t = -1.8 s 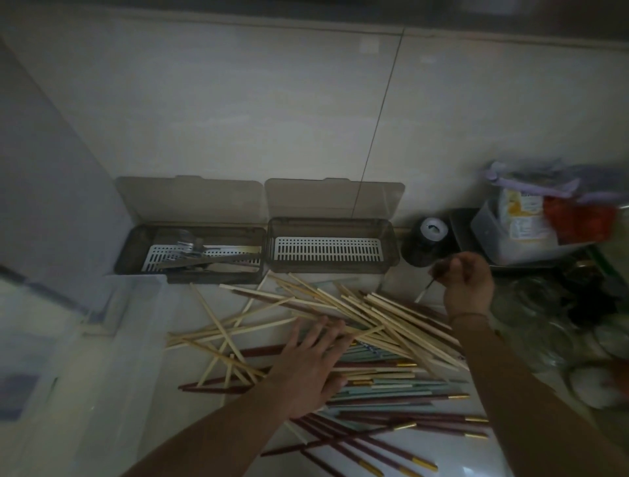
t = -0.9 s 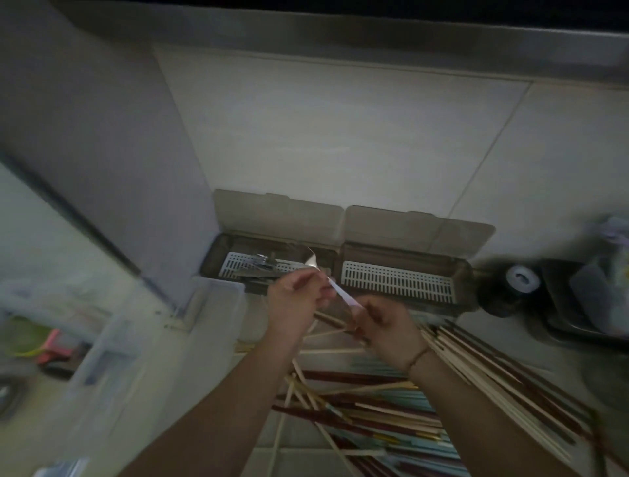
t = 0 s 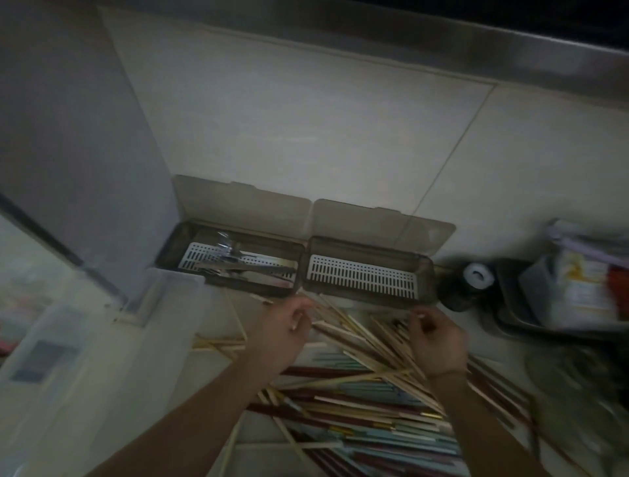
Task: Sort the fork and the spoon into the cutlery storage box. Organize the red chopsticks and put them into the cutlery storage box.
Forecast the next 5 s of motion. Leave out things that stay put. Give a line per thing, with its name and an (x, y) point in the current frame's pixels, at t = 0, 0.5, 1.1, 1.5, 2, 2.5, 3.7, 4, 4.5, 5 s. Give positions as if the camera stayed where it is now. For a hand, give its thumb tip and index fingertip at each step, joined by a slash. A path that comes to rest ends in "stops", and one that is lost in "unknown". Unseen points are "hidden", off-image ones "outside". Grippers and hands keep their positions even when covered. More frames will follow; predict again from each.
metal fork: hidden hidden hidden (428, 330) (432, 311) (304, 302) (251, 261) stops
red gold-tipped chopstick: outside outside outside outside outside outside outside outside outside (425, 398)
left hand: (308, 315)/(317, 309) (326, 363)/(332, 347) (315, 368)/(319, 356) (296, 366)/(299, 358) (304, 361)/(303, 345) (272, 284)/(275, 281) (312, 370)/(323, 363) (334, 429)/(344, 415) outside (361, 381)/(359, 366)
right hand: (411, 319)/(407, 318) (416, 335)/(404, 309) (432, 330)/(420, 316) (446, 336)/(441, 334) (476, 328)/(461, 320) (338, 313)/(332, 308) (422, 382)/(422, 382) outside outside (479, 404)/(469, 394)

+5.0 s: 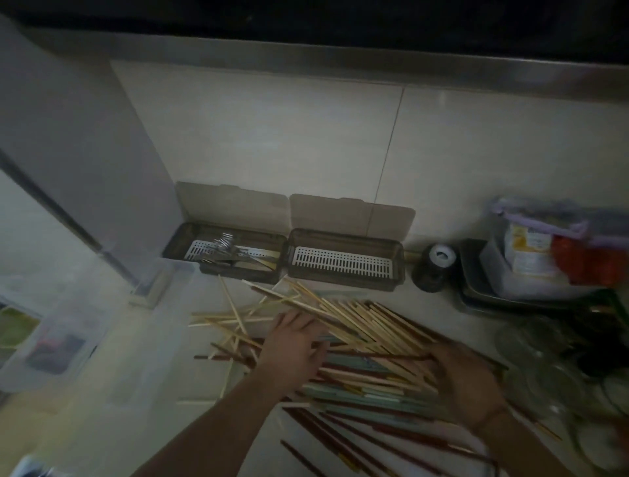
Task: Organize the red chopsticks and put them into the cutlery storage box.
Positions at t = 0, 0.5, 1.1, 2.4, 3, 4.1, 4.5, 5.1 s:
gray lidded cutlery box: (345, 260) (345, 260) (344, 269) (340, 273) stops
red gold-tipped chopstick: (378, 355) (342, 265) (324, 271) (324, 271) (324, 271) hidden hidden hidden
red gold-tipped chopstick: (398, 433) (398, 433) (398, 433) (381, 311) (338, 278) (339, 280) hidden hidden
red gold-tipped chopstick: (442, 445) (442, 445) (442, 445) (442, 445) (442, 445) (426, 435) (360, 287) (332, 281)
left hand: (326, 344)/(327, 334) (289, 276)/(293, 268) (281, 288)/(289, 283) (285, 287)/(289, 285) (285, 286)/(292, 281) (285, 286)/(288, 284) stops
right hand: (432, 364)/(425, 357) (387, 264)/(383, 263) (400, 301)/(396, 299) (389, 312)/(385, 308) (360, 277)/(349, 271) (413, 427)/(410, 425) (366, 297)/(355, 281) (335, 279)/(325, 274)

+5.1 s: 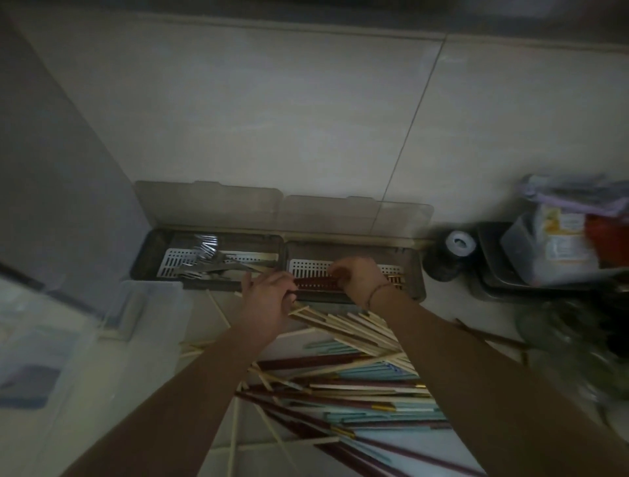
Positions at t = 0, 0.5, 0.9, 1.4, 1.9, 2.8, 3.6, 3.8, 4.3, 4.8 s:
red gold-tipped chopstick: (501, 352) (501, 352) (513, 373) (409, 274) (342, 281) (348, 280) hidden hidden hidden hidden
red gold-tipped chopstick: (544, 411) (544, 411) (544, 411) hidden hidden (532, 443) (460, 353) (397, 283) (355, 277) (342, 271)
right hand: (343, 278)/(330, 274) (515, 390)/(509, 370) (522, 387)/(518, 367) (429, 293)/(420, 273) (360, 284)/(343, 277) (516, 435)/(524, 444) (462, 362)/(449, 335) (397, 292)/(402, 292) (361, 275)/(349, 270) (355, 269)/(346, 263)

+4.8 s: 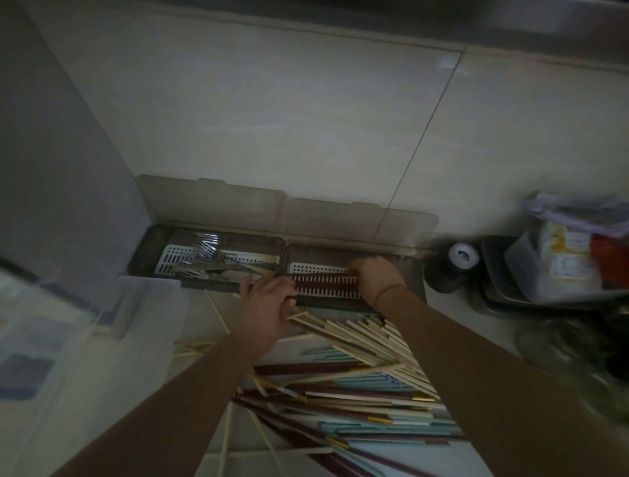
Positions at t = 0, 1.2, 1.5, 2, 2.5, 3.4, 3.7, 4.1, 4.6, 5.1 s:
red gold-tipped chopstick: (344, 277) (350, 293) hidden hidden hidden hidden hidden hidden hidden hidden
red gold-tipped chopstick: (401, 437) (408, 436) (416, 442) (407, 314) (354, 275) (350, 292) hidden hidden hidden hidden
red gold-tipped chopstick: (398, 463) (398, 463) (398, 463) (398, 463) (398, 463) (408, 470) (407, 466) (428, 352) (351, 272) (350, 287)
right hand: (357, 276)/(347, 269) (469, 447)/(462, 442) (478, 453)/(467, 443) (464, 336)/(454, 333) (392, 271)/(388, 266) outside (454, 474)/(449, 471) (444, 361)/(435, 353) (383, 272)/(373, 268) (411, 284)/(406, 278)

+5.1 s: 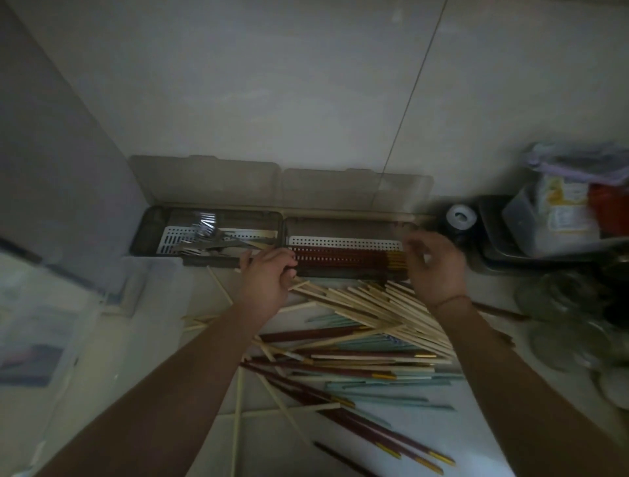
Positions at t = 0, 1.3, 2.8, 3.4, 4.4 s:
red gold-tipped chopstick: (385, 432) (372, 407) (348, 248) hidden hidden
red gold-tipped chopstick: (349, 461) (349, 461) (349, 461) outside (368, 242)
red gold-tipped chopstick: (375, 440) (361, 413) (379, 408) stops
right hand: (409, 245)/(403, 240) (424, 432)/(415, 424) (449, 253)/(441, 243) outside (383, 251)/(368, 246)

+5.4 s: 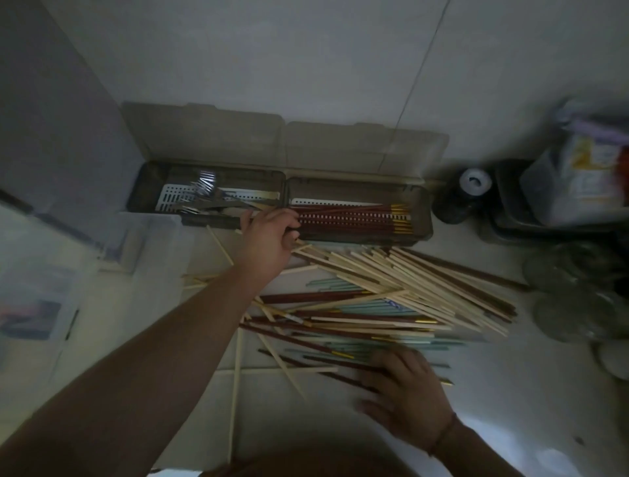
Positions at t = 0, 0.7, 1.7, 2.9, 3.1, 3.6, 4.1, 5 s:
red gold-tipped chopstick: (334, 376) (402, 338) (348, 215) hidden hidden hidden hidden hidden
red gold-tipped chopstick: (374, 369) (374, 369) (374, 369) (404, 289) (385, 234) (354, 211) (349, 219) hidden
right hand: (358, 402)/(362, 380) (453, 340)/(444, 339) (415, 231)/(407, 228) (456, 315)/(443, 307) (451, 242)/(436, 236) (405, 208)/(394, 204) (395, 219)/(394, 212) (385, 222)/(386, 226)

